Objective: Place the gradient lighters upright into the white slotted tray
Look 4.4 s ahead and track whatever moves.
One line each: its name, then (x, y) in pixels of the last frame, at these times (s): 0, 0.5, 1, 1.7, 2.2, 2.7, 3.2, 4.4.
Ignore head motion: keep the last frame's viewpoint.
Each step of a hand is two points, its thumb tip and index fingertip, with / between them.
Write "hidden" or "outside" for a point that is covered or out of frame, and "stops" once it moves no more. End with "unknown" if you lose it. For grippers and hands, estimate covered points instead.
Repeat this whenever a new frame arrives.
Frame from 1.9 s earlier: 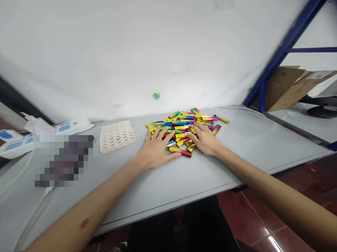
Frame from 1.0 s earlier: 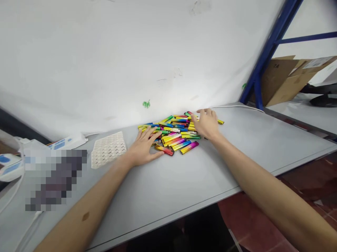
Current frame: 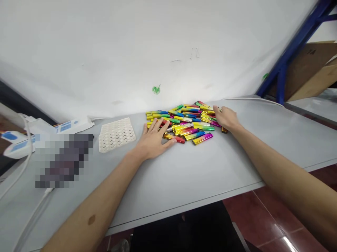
white slotted tray: (116, 136) (116, 136) (116, 136) (110, 155) (129, 162) (168, 166) (165, 162) (165, 162)
red-gold gradient lighter: (176, 139) (176, 139) (176, 139) (173, 142) (198, 119) (194, 117) (191, 119) (196, 120)
left hand: (176, 139)/(170, 122) (166, 131)/(166, 123) (164, 131)/(165, 124) (150, 130)/(142, 131) (155, 145)/(143, 143) (190, 155)/(181, 149) (162, 131)/(163, 134) (162, 134)/(160, 136)
right hand: (214, 106)/(218, 112) (212, 102)/(214, 99) (178, 144)/(180, 135) (178, 147)/(181, 144) (197, 107)/(199, 111) (186, 115)/(192, 124) (188, 116)/(191, 129) (191, 113)/(204, 129)

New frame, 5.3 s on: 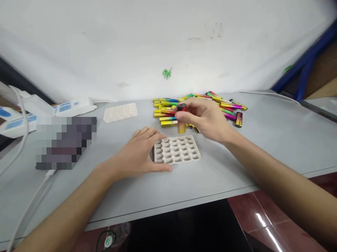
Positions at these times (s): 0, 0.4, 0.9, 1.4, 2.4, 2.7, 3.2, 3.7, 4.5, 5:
red-gold gradient lighter: (182, 119) (162, 130) (162, 132) (158, 135) (153, 131) (154, 131) (155, 131) (155, 131) (156, 135) (157, 135)
silver-gold gradient lighter: hidden hidden hidden hidden (186, 106) (189, 108) (191, 113) (191, 115) (166, 132) (165, 135)
left hand: (171, 172)/(168, 142) (175, 165)/(166, 133) (174, 165)/(159, 143) (164, 141)/(160, 142) (156, 134)/(150, 139) (157, 135)/(151, 139) (158, 138)/(153, 141) (159, 138)/(153, 142) (164, 142)/(154, 145) (166, 141)/(158, 144)
right hand: (174, 114)/(178, 118) (154, 128)/(159, 127) (173, 117)/(174, 123) (181, 123)/(178, 122) (183, 106)/(182, 115) (185, 101)/(186, 106) (189, 99)/(195, 120) (188, 100)/(194, 121) (162, 129)/(168, 125) (161, 128)/(164, 130)

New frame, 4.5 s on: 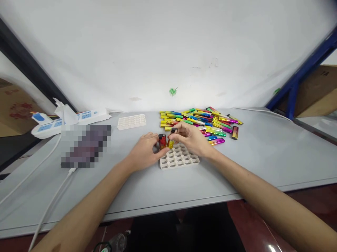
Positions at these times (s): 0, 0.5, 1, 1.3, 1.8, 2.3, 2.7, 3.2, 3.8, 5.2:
silver-gold gradient lighter: (172, 139) (172, 141) (164, 141) stops
silver-gold gradient lighter: hidden hidden hidden hidden (191, 120) (195, 118) (197, 116) (193, 124) (193, 126) (172, 142)
right hand: (169, 136)/(174, 134) (169, 136)/(170, 137) (187, 132)/(195, 129) (188, 130)/(193, 129) (185, 122)/(186, 116) (189, 116)/(189, 116) (191, 110)/(195, 118) (192, 111)/(197, 131) (189, 115)/(196, 133) (168, 147)/(176, 142)

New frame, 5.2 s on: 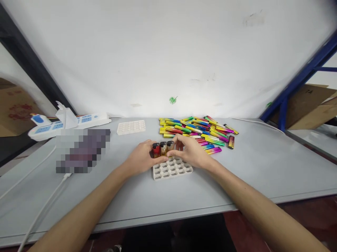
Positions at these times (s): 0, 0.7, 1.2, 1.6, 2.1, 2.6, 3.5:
white slotted tray: (172, 167) (166, 165) stops
red-gold gradient lighter: (156, 150) (151, 149) (151, 149) (151, 148) (151, 148) (149, 148) (148, 152)
red-gold gradient lighter: hidden hidden (183, 136) (185, 132) (187, 139) (189, 138) (171, 142)
right hand: (166, 154)/(174, 149) (186, 135)/(188, 130) (181, 137)/(182, 134) (189, 125)/(189, 127) (184, 126)/(188, 144) (186, 125)/(190, 143) (169, 143)/(172, 142)

